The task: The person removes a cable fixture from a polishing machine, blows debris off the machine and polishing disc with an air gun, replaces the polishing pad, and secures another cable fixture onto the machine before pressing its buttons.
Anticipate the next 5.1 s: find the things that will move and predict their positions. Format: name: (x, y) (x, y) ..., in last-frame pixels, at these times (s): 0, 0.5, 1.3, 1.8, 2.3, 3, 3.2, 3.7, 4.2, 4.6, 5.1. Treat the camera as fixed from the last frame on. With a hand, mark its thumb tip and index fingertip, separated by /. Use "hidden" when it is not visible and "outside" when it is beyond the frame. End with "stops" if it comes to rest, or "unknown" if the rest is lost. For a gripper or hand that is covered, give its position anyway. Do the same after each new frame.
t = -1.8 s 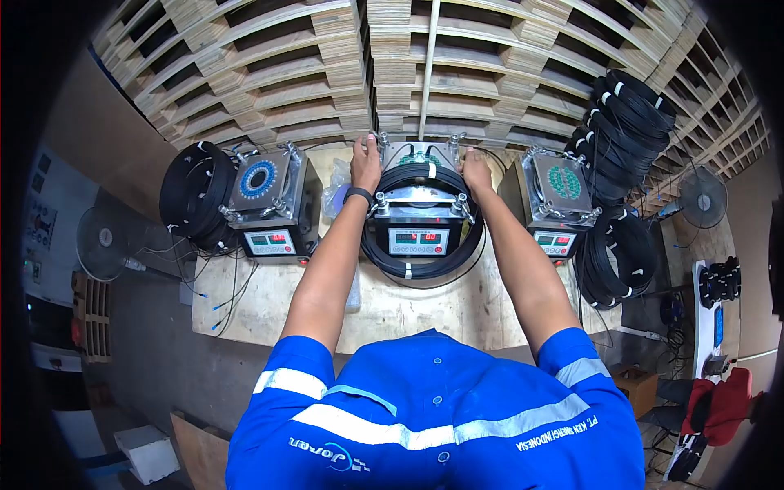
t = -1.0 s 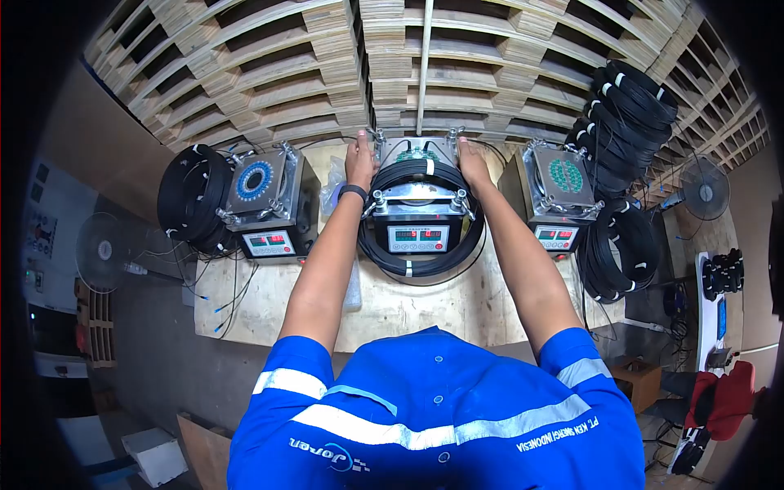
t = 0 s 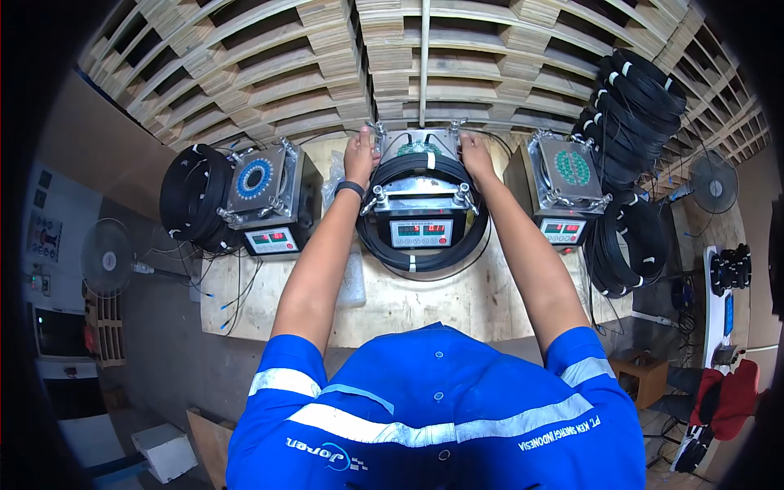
left hand: (369, 126)/(374, 137) (374, 113)/(382, 121) (378, 112)/(385, 126) (371, 109)/(385, 125) (367, 111)/(385, 125) (374, 110)/(386, 123) (371, 112)/(383, 128) (374, 114)/(380, 123) (369, 123)/(373, 131) (369, 127)/(373, 131) (369, 120)/(377, 127)
right hand: (464, 132)/(461, 138) (455, 106)/(468, 112) (456, 114)/(450, 114) (456, 113)/(449, 113) (456, 112)/(450, 111) (456, 111)/(449, 113) (455, 111)/(450, 113) (460, 115)/(461, 118) (464, 116)/(469, 121) stops

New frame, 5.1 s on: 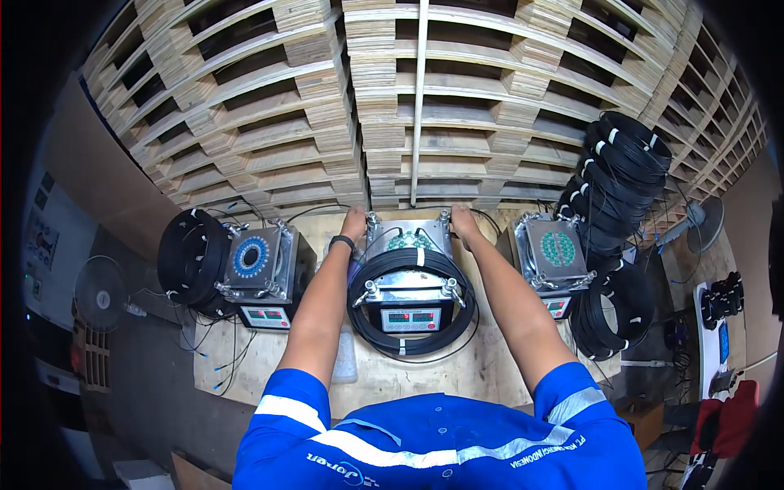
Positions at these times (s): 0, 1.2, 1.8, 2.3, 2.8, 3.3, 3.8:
left hand: (362, 204)/(370, 210) (363, 205)/(373, 213) (363, 205)/(372, 213) (361, 205)/(368, 212) (364, 203)/(370, 209) (360, 227)/(359, 222) (375, 299)/(358, 300)
right hand: (456, 205)/(456, 210) (452, 201)/(452, 208) (453, 201)/(452, 208) (452, 201)/(450, 207) (450, 199)/(449, 206) (459, 234)/(466, 222) (459, 294)/(477, 278)

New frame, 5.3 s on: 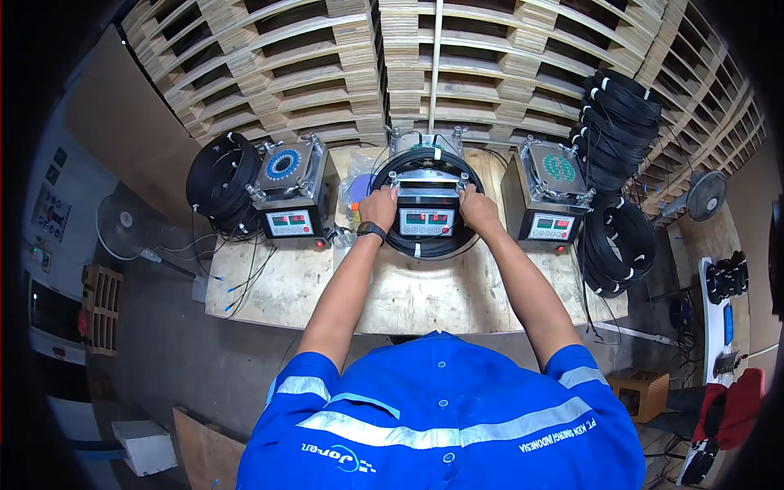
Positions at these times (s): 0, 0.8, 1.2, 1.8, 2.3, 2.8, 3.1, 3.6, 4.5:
left hand: (398, 188)/(390, 195) (392, 184)/(401, 200) (403, 191)/(399, 199) (396, 188)/(402, 196) (399, 188)/(397, 199) (399, 191)/(389, 198) (395, 191)/(387, 192) (388, 186)/(375, 187) (388, 187)/(377, 190)
right hand: (464, 189)/(474, 195) (466, 188)/(474, 194) (466, 189)/(473, 194) (467, 188)/(474, 196) (466, 189)/(474, 194) (475, 189)/(483, 179) (479, 188)/(487, 180) stops

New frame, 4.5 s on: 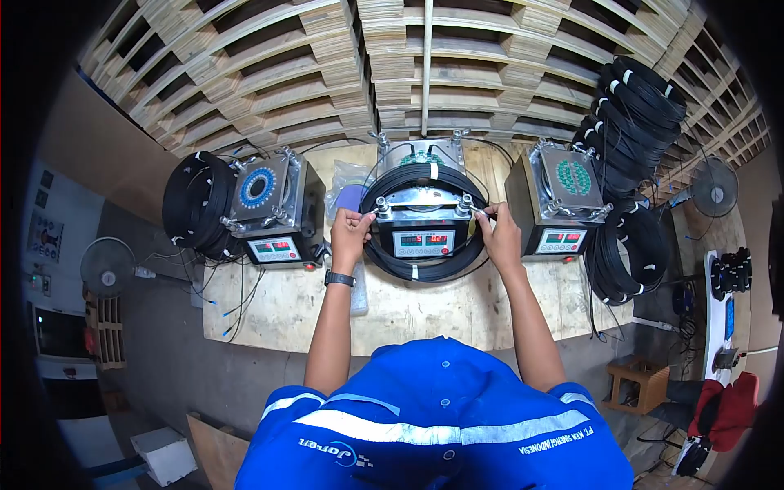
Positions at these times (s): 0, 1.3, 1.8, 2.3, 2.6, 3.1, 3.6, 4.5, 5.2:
left hand: (376, 214)/(364, 218) (387, 215)/(364, 203) (385, 223)/(363, 215) (380, 223)/(366, 218) (346, 219)/(349, 213) (347, 132)/(368, 137) (374, 132)/(375, 127) (375, 132)/(375, 131) (386, 119)/(403, 137)
right hand: (483, 214)/(496, 211) (476, 219)/(493, 194) (476, 234)/(498, 217) (476, 233)/(498, 217) (475, 232)/(505, 208) (472, 131)/(470, 129) (462, 127)/(478, 122) (462, 128)/(447, 125) (458, 120)/(440, 132)

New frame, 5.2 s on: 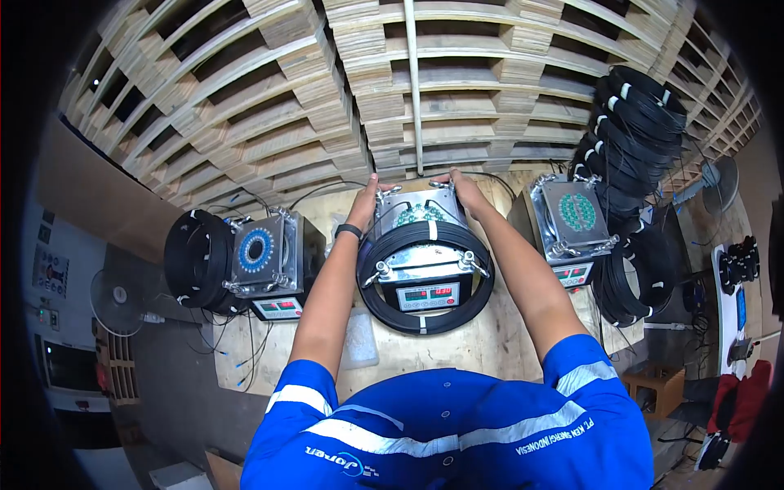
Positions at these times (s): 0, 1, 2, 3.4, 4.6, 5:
left hand: (378, 172)/(398, 188) (381, 283)/(370, 288) (403, 223)/(388, 220) (409, 205)/(409, 202) (415, 203)/(409, 200) (418, 206)/(417, 199)
right hand: (454, 166)/(436, 179) (463, 285)/(477, 289) (439, 224)/(450, 217) (427, 205)/(432, 199) (429, 197)/(435, 190) (440, 191)/(439, 186)

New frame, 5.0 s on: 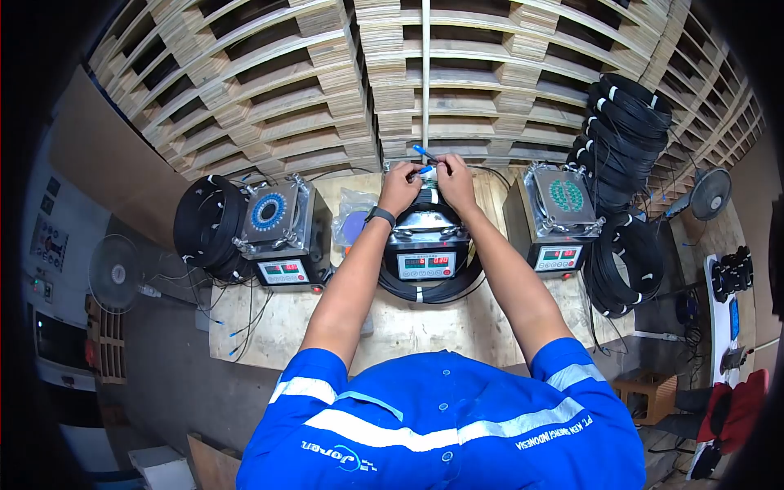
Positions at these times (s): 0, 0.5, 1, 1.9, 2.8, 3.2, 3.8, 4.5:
coiled black cable with white tape: (428, 245) (424, 245) (424, 245) (424, 231) (436, 336) (431, 337) (431, 331) (426, 329)
left hand: (423, 174)/(423, 168) (407, 187)/(397, 172) (415, 191)/(416, 163) (411, 192)/(417, 167) (428, 299)/(424, 288) (425, 304)/(420, 291) (425, 295)/(418, 290) (404, 293)/(398, 289)
right hand: (443, 161)/(442, 157) (432, 179)/(425, 171) (445, 189)/(440, 184) (447, 189)/(439, 165) (448, 298)/(444, 281) (443, 302)/(447, 288) (442, 297)/(448, 284) (453, 297)/(456, 286)

